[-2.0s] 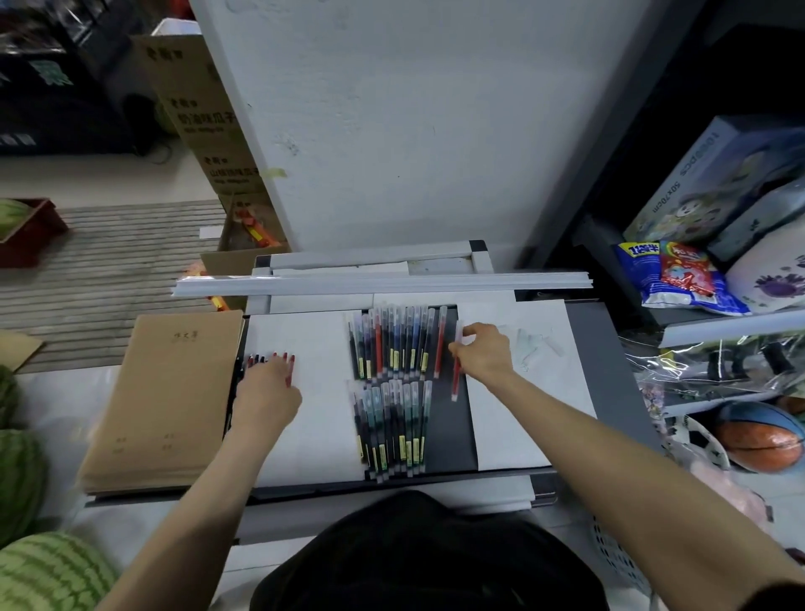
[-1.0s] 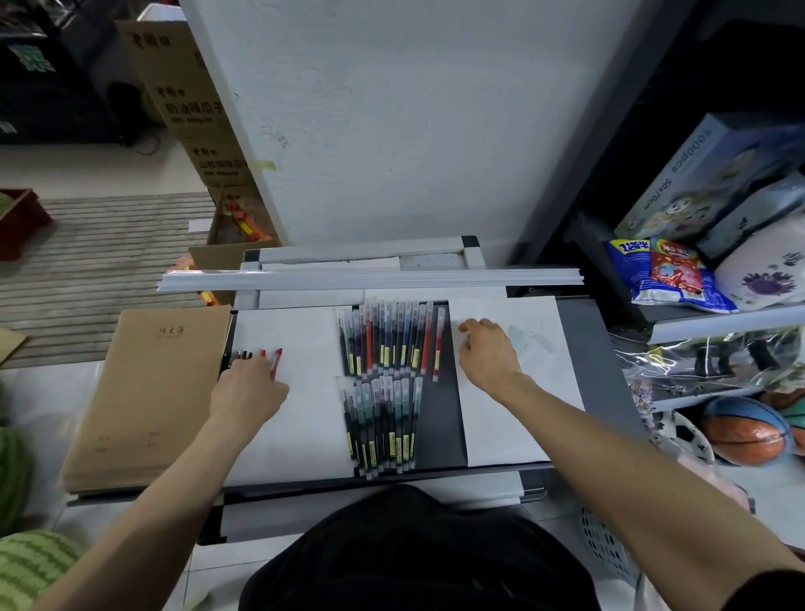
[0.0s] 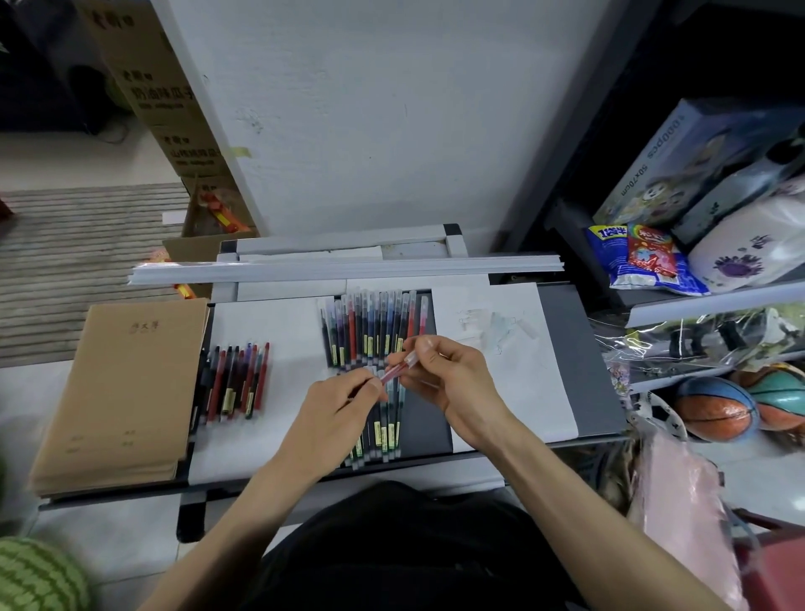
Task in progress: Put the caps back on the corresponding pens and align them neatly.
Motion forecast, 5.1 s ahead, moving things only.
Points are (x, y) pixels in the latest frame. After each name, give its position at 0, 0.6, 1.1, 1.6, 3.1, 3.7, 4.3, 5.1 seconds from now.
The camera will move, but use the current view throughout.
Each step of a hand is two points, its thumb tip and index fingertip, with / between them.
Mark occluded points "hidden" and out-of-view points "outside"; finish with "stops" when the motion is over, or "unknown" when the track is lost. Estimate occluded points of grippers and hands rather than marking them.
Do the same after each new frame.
red gel pen: (384, 377) (390, 392) (392, 393) (427, 411) (408, 412) stops
red gel pen: (262, 377) (262, 377) (262, 377) (262, 377) (318, 379) (392, 388) (392, 392) (422, 409)
clear pen cap: (410, 360) (402, 379) (403, 384) (430, 373) hidden hidden hidden hidden
clear pen cap: hidden hidden hidden hidden (435, 359) (437, 363) (406, 380) (423, 381)
left hand: (376, 380)/(388, 401) (384, 394)/(396, 411) (391, 393)/(395, 426) (310, 385)/(312, 385) (308, 382)/(323, 396) (381, 386)/(396, 396) (379, 393)/(398, 405) (417, 402)/(407, 424)
right hand: (419, 343)/(403, 351) (404, 361)/(391, 369) (409, 366)/(394, 377) (417, 383)/(431, 398) (434, 359)/(432, 360) (425, 371)/(421, 367) (407, 378)/(393, 382) (423, 372)/(420, 397)

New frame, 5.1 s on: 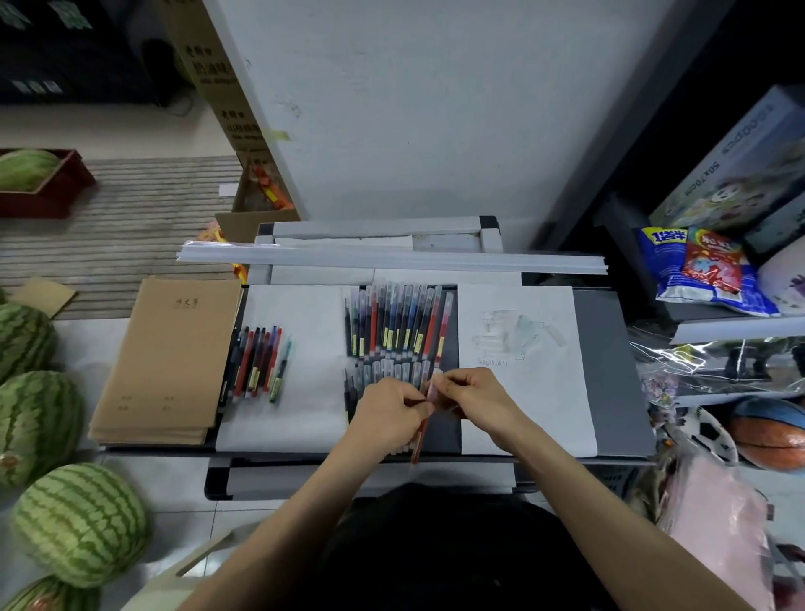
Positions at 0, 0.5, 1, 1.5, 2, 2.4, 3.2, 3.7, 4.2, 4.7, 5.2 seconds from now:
red gel pen: (424, 417) (433, 412) (436, 398) stops
green gel pen: (280, 372) (280, 372) (280, 372) (280, 372) (317, 361) (429, 378) (455, 389) (455, 394) (434, 407) (435, 392) (435, 397)
clear pen cap: hidden hidden (530, 343) (510, 345) (481, 355) (490, 349) (483, 373) (470, 389) (437, 375) (438, 361) hidden
left hand: (426, 403)/(414, 424) (428, 395)/(421, 407) (435, 383)/(419, 400) (291, 366)/(282, 360) (321, 360)/(319, 362) (432, 375)/(442, 379) (452, 386)/(464, 394) (452, 387)/(471, 403) (433, 397)/(424, 412) (441, 380)/(429, 387) (413, 363)/(405, 379)
right hand: (436, 374)/(430, 398) (524, 352)/(522, 342) (549, 364)/(531, 350) (509, 345)/(502, 345) (490, 353)/(475, 355) (492, 343)/(480, 349) (480, 366)/(477, 371) (467, 378)/(467, 384) (538, 354)/(543, 338) (530, 355)/(534, 336) (523, 359)/(524, 355)

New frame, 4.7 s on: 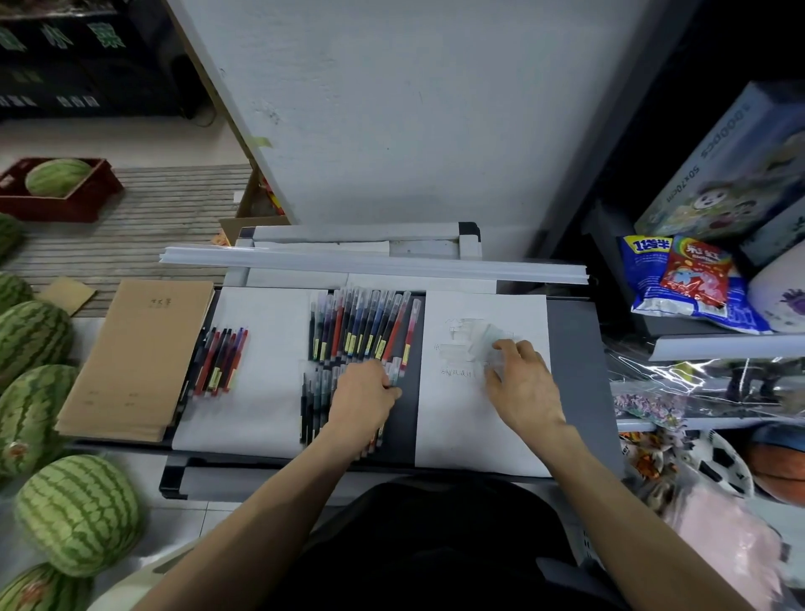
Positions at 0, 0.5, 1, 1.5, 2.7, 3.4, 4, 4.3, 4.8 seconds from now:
red gel pen: (235, 360) (235, 360) (235, 360) (233, 358) (391, 381) (358, 396) (293, 404) (299, 401) (299, 400)
clear pen cap: hidden (482, 368) (463, 376) (446, 380) (418, 359) (377, 367) (298, 371) (301, 368) hidden
left hand: (398, 388)/(381, 395) (367, 369)/(358, 386) (238, 367)/(238, 365) (231, 377)/(227, 376) (392, 384)/(393, 403) (355, 399)/(372, 410) (298, 400)/(295, 401) (307, 396)/(301, 394) (237, 365)/(233, 359)
right hand: (492, 366)/(499, 347) (484, 370)/(488, 366) (464, 385)/(464, 377) (450, 387)/(447, 379) (428, 341)/(421, 345) (407, 363)/(404, 370) (510, 376)/(512, 349) (490, 372)/(490, 356) (473, 368)/(482, 357)

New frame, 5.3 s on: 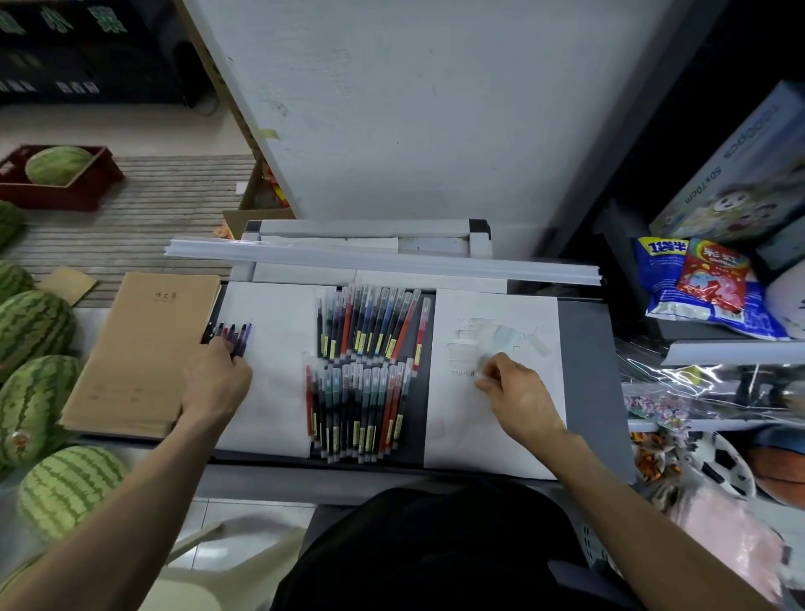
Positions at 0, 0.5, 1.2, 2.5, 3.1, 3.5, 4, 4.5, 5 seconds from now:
dark gel pen: (226, 346) (390, 371) (414, 373) (322, 327) (325, 322) (315, 326) stops
purple gel pen: hidden hidden hidden hidden hidden hidden hidden (213, 349) (358, 373)
clear pen cap: (482, 368) (465, 354) (453, 344) (320, 305) (327, 299) hidden hidden hidden hidden
clear pen cap: hidden hidden hidden hidden (506, 341) (433, 345) (418, 366) (434, 368) (444, 359)
left hand: (232, 363)/(232, 363) (391, 369)/(399, 382) (415, 367)/(418, 386) (338, 325)/(333, 332) (340, 324)/(325, 320) (268, 344)/(261, 332) (233, 372)/(229, 370) (225, 377)/(226, 381) (360, 384)/(373, 377)
right hand: (484, 377)/(488, 379) (473, 346)/(464, 353) (462, 336)/(447, 338) (519, 363)/(514, 339) (509, 350)/(505, 328) (433, 348)/(429, 336) (417, 368)/(416, 362) (428, 378)/(427, 377) (455, 348)/(435, 352)

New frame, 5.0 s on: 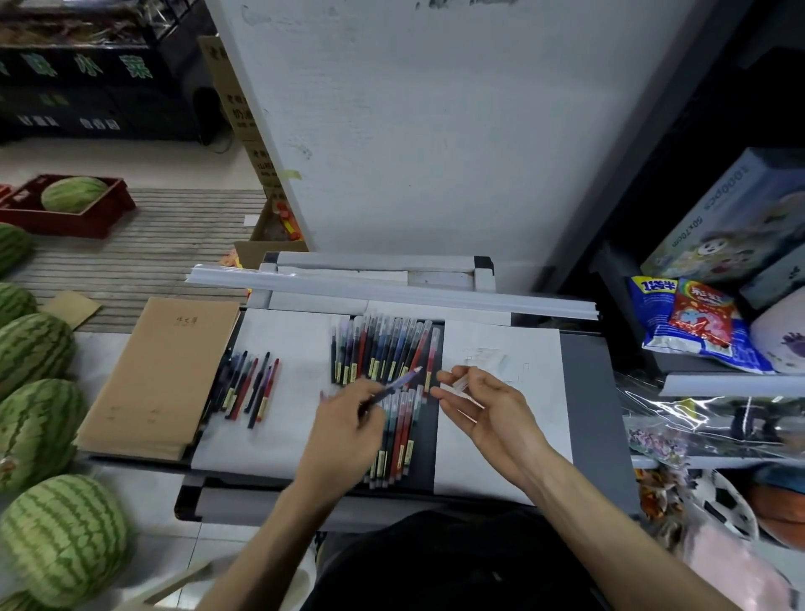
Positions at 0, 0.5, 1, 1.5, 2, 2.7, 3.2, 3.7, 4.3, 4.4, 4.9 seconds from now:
purple gel pen: (390, 389) (419, 400) (431, 399) (370, 341) stops
red gel pen: (268, 391) (268, 391) (268, 391) (268, 391) (268, 391) (274, 383) (385, 375) (440, 385) (447, 387) (446, 384) (382, 344)
clear pen cap: (459, 383) (444, 383) (446, 380) (373, 324) (373, 321) hidden hidden hidden hidden hidden hidden
clear pen cap: hidden hidden hidden hidden (482, 399) (459, 381) (469, 368) (468, 363) (458, 374) (455, 373) (380, 322)
left hand: (379, 405)/(392, 399) (410, 403)/(423, 412) (420, 403)/(432, 425) (365, 354)/(368, 370) (379, 347)/(369, 338) (265, 401)/(264, 407) (376, 380)/(389, 383) (432, 391)/(438, 402) (447, 388)/(459, 407) (443, 384)/(459, 404) (380, 341)/(384, 359)
right hand: (469, 372)/(450, 376) (457, 369)/(438, 373) (457, 363)/(437, 373) (521, 402)/(506, 379) (488, 400)/(489, 406) (446, 391)/(446, 391) (464, 371)/(453, 367) (478, 348)/(465, 347) (463, 359)/(452, 361) (465, 358)/(451, 369) (515, 394)/(503, 371)

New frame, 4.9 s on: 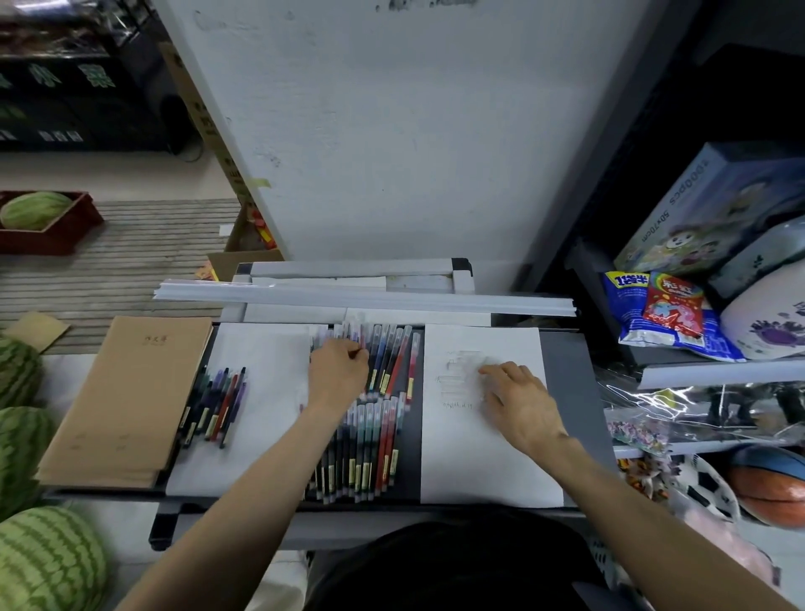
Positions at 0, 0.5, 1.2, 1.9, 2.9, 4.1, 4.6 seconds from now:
purple gel pen: (233, 415) (233, 415) (245, 408) (256, 403) (380, 404) (339, 358) (341, 361)
clear pen cap: hidden hidden (488, 390) (468, 378) (406, 378) (340, 333) hidden
clear pen cap: hidden hidden hidden hidden hidden (449, 383) (414, 387)
left hand: (358, 351)/(362, 370) (353, 360)/(354, 368) (255, 393)/(250, 381) (262, 403)/(263, 416) (383, 398)/(398, 427) (345, 353)/(335, 352) (278, 368)/(277, 357)
right hand: (497, 396)/(484, 374) (510, 406)/(488, 373) (495, 398)/(494, 396) (455, 389)/(460, 393) (408, 379)/(395, 380) (451, 406)/(448, 390) (417, 391)/(415, 394)

